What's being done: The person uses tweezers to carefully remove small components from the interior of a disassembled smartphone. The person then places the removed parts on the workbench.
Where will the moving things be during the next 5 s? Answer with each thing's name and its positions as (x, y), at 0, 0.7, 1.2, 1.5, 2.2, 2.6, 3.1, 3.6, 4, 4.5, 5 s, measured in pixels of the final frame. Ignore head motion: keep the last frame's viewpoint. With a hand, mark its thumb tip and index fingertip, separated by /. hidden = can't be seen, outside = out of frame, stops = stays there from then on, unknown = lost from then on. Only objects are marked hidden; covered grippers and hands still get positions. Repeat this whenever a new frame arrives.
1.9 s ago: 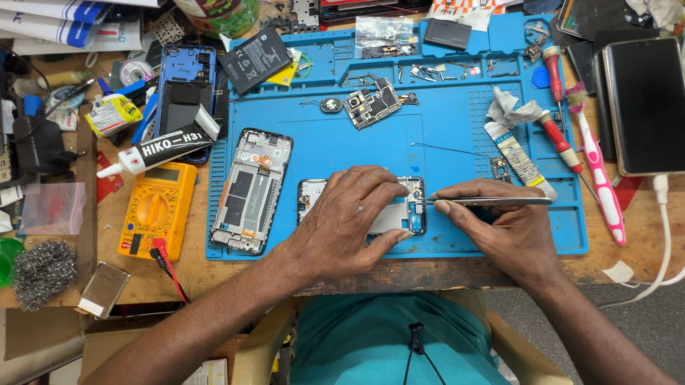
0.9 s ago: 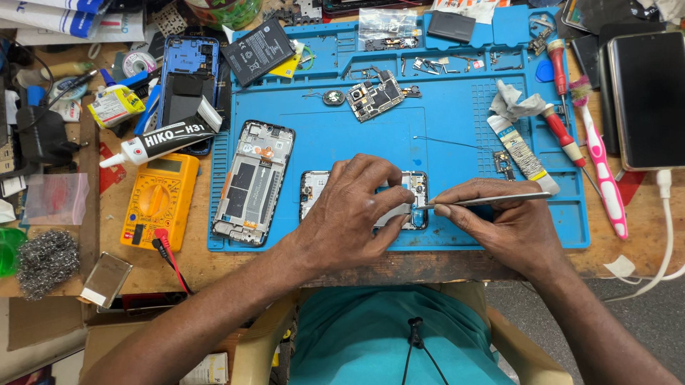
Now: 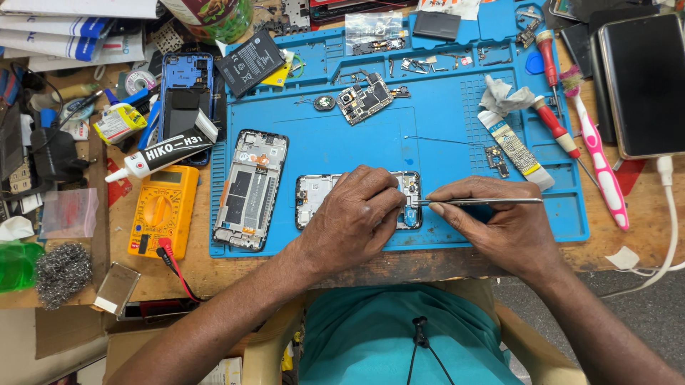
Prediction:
small blue flex piece: (410, 216) (410, 216) (410, 216) (410, 216) (410, 216) (410, 216) (410, 216) (410, 216) (410, 216) (410, 216) (391, 215)
left hand: (397, 214)/(398, 205) (395, 216)/(398, 207) (395, 217)/(398, 210) (394, 219)/(399, 210) (395, 219)/(400, 210) (395, 219)/(400, 212) (390, 220)/(398, 215) (392, 220)/(398, 214) (394, 219)/(401, 210) (389, 222)/(396, 216) (374, 210)/(378, 205)

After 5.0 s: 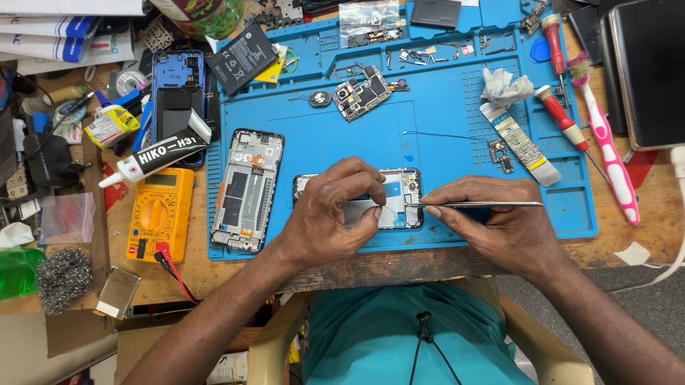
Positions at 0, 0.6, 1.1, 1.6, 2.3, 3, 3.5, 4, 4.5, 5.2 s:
metal tweezers: (481, 204) (483, 200) (485, 198) (542, 176) (544, 216) stops
small blue flex piece: (389, 216) (390, 194) (352, 158) (313, 191) (218, 162) stops
small circuit board with thin wire: (500, 155) (500, 155) (500, 155) (500, 155) (500, 155) (500, 155) (500, 155) (500, 155) (548, 154) (498, 151)
flattened silver glue tube: (520, 143) (520, 143) (520, 143) (520, 143) (520, 143) (520, 143) (520, 143) (546, 140) (537, 117) (529, 122)
left hand: (372, 211)/(376, 206) (373, 195)/(371, 194) (339, 158)/(328, 163) (315, 177)/(303, 177) (184, 149)/(205, 129) (346, 260)/(349, 190) (292, 85)/(284, 79) (382, 146)/(377, 116) (362, 129)/(353, 102) (378, 132)/(370, 101)
right hand: (435, 215)/(430, 200) (436, 213)/(430, 201) (442, 209)/(439, 200) (514, 192)/(521, 164) (502, 219)/(514, 186) (496, 220)/(507, 190) outside (566, 176)/(584, 140) (532, 167)/(545, 134) (548, 135)/(555, 82)

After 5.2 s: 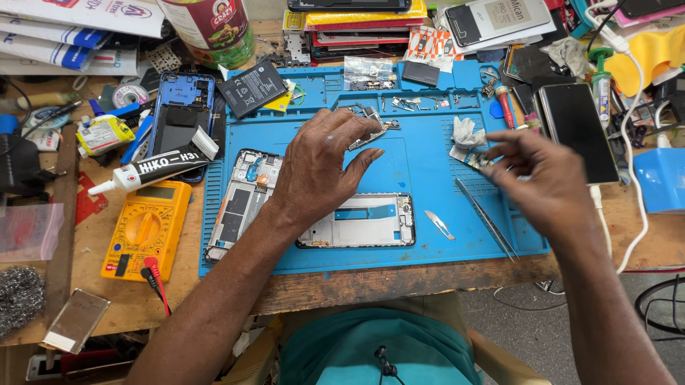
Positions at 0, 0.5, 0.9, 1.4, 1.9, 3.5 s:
small circuit board with thin wire: (455, 179) (433, 173) (433, 168) (442, 164) (458, 179) hidden
flattened silver glue tube: (474, 160) (505, 153) (530, 147) stops
left hand: (382, 156)/(379, 134) (412, 179)/(410, 162) (430, 170)/(425, 175) (368, 193)/(374, 153) (310, 141)/(322, 130) unknown
right hand: (485, 171)/(485, 138) (444, 177)/(442, 157) (444, 175)/(440, 156) (460, 184)/(457, 163) (483, 202)/(482, 187) (610, 236)/(621, 216)

